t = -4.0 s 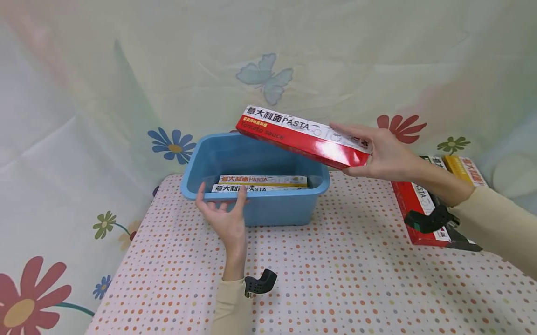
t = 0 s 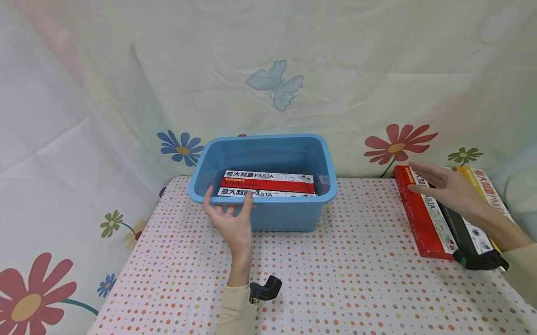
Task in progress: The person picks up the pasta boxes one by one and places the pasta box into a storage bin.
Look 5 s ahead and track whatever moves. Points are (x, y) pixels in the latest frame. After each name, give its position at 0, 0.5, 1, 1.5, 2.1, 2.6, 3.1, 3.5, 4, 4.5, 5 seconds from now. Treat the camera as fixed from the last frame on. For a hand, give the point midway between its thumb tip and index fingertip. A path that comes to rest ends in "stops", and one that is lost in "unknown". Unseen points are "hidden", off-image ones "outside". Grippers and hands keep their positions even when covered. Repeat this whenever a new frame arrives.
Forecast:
red and white pasta box: (425, 212) (425, 212) (422, 211) (421, 210) (421, 211) (418, 211) (411, 202) (358, 163) (285, 159) (264, 176) (263, 183)
right hand: (421, 175) (454, 213) (451, 223) (444, 229) (441, 231) (446, 232) (442, 221) (399, 187) (328, 169) (303, 175) (298, 180)

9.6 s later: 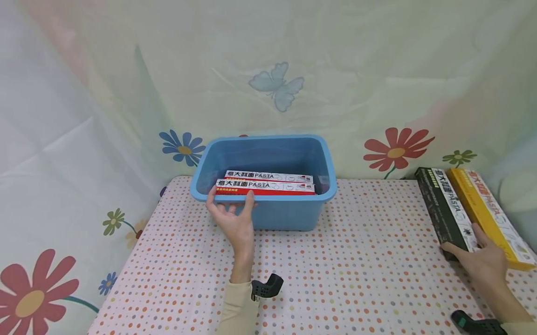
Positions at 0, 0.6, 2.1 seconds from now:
black and white pasta box: (447, 212) (408, 193) (264, 164)
right hand: (477, 236) (442, 214) (295, 158)

